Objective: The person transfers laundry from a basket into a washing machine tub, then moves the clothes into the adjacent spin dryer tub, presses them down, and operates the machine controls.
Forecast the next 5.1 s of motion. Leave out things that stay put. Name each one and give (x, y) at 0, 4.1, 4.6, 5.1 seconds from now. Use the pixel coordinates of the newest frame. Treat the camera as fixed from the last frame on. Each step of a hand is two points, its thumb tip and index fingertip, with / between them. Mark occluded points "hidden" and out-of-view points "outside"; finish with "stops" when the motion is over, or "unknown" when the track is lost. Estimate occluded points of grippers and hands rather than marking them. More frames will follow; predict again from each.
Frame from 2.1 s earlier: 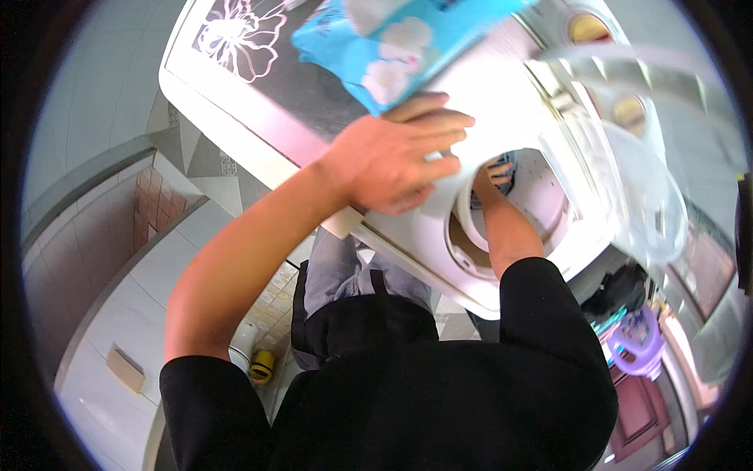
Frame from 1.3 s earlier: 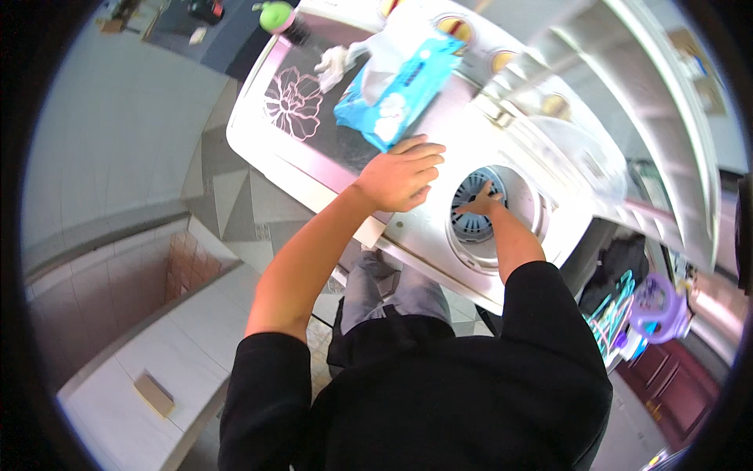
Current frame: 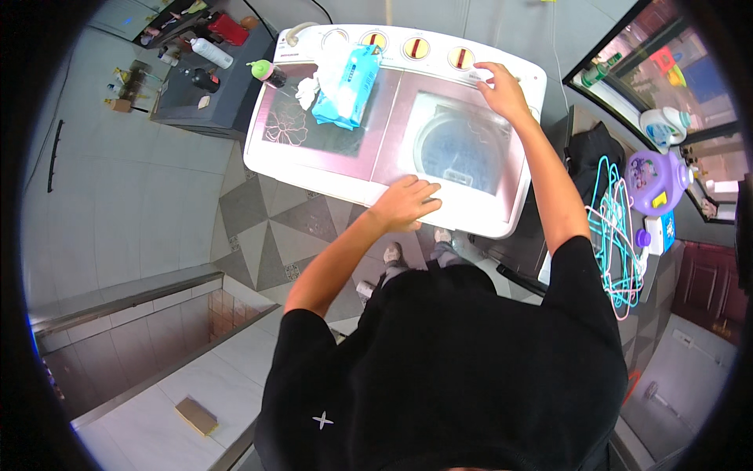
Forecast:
left hand: (417, 224)/(436, 204) (413, 224)/(430, 182) (416, 225)/(432, 183) (421, 205)/(430, 175)

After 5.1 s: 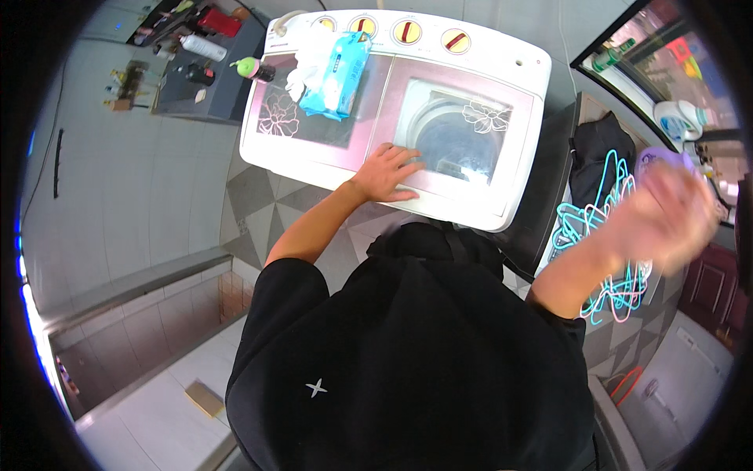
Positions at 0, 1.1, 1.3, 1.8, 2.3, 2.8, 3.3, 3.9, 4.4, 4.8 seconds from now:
left hand: (414, 196)/(424, 165) (422, 136)/(423, 105) unknown
right hand: (675, 189)/(676, 172) (529, 128)/(539, 137) stops

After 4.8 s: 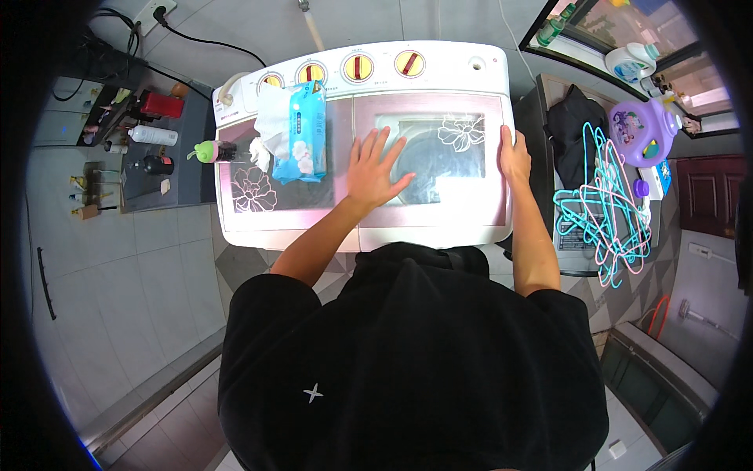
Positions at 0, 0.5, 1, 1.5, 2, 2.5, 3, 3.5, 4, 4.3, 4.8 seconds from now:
pink and white washer lid with window: (431, 160) (431, 160) (431, 160) (431, 160) (431, 160) (431, 160) (431, 160) (431, 160) (431, 160) (432, 163) (429, 52)
left hand: (410, 174)/(405, 140) (413, 174)/(403, 140) (413, 171)/(405, 143) (356, 200)/(346, 200) (243, 153)/(217, 165) (243, 150)/(223, 160) (244, 151)/(225, 161) (247, 148)/(230, 157) (247, 147)/(228, 156) (249, 146)/(231, 154) (251, 137)/(228, 142)

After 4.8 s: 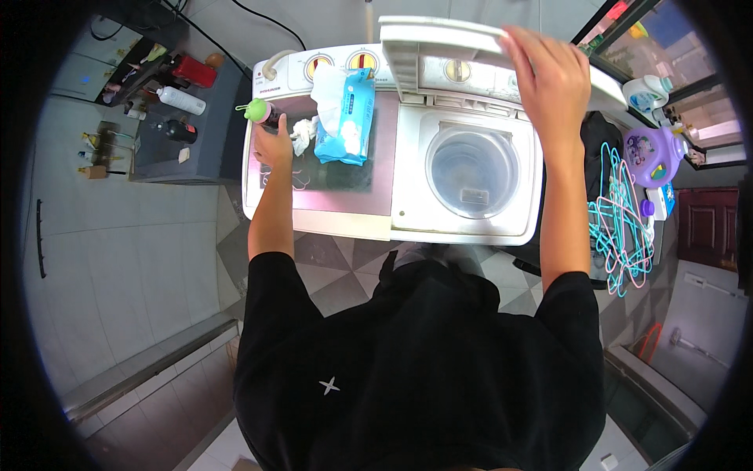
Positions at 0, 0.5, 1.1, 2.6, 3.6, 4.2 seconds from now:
pink and white washer lid with window: (488, 59) (479, 35) stops
translucent plastic inner lid: (472, 168) (472, 168) (471, 170) (486, 97) stops
blue-gray slotted spin cover disc: hidden hidden (458, 172) (450, 182) (431, 186) (449, 181)
left hand: (286, 116)/(260, 119) (289, 112)/(261, 114) (319, 161)/(300, 148) (472, 210)/(458, 160) (442, 217)/(446, 174) (476, 195)/(469, 158)
right hand: (503, 43)/(512, 35) (473, 126)/(474, 119) (470, 226)/(476, 200) (522, 195)/(532, 204) (519, 195)/(529, 210) (521, 192)/(528, 211)

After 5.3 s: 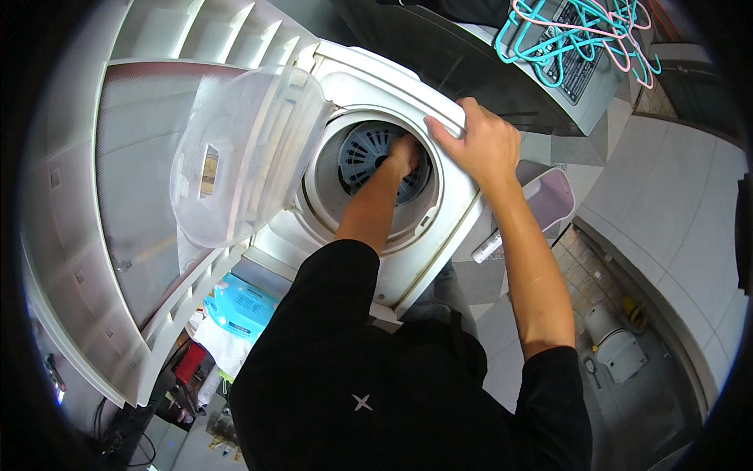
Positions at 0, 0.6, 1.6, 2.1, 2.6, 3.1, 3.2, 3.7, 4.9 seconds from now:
left hand: (413, 131)/(413, 141) (429, 177)/(421, 183) (419, 151)/(361, 175) (421, 156)/(367, 171) (422, 160)/(372, 166) (412, 173)/(362, 153) (412, 162)/(360, 140) (412, 197)/(399, 143) (401, 144)/(357, 163)

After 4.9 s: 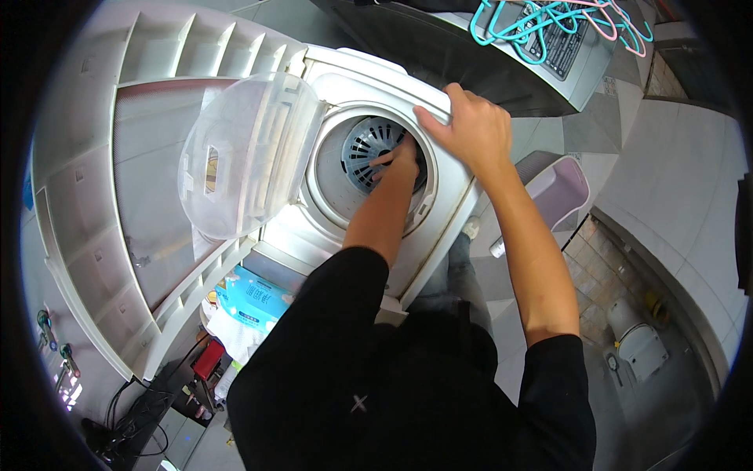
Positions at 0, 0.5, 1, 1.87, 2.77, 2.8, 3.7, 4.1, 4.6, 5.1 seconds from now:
blue-gray slotted spin cover disc: (380, 155) (386, 156) (388, 166) (394, 155) (391, 164) (392, 165) (393, 157) stops
left hand: (409, 139)/(368, 160) (421, 160)/(368, 155) (417, 194)/(372, 156) (400, 189)/(380, 140) (424, 189)/(372, 157) (424, 190)/(373, 158) (408, 193)/(374, 146) (407, 176)/(361, 141) (418, 180)/(364, 149) (379, 162)/(396, 134)

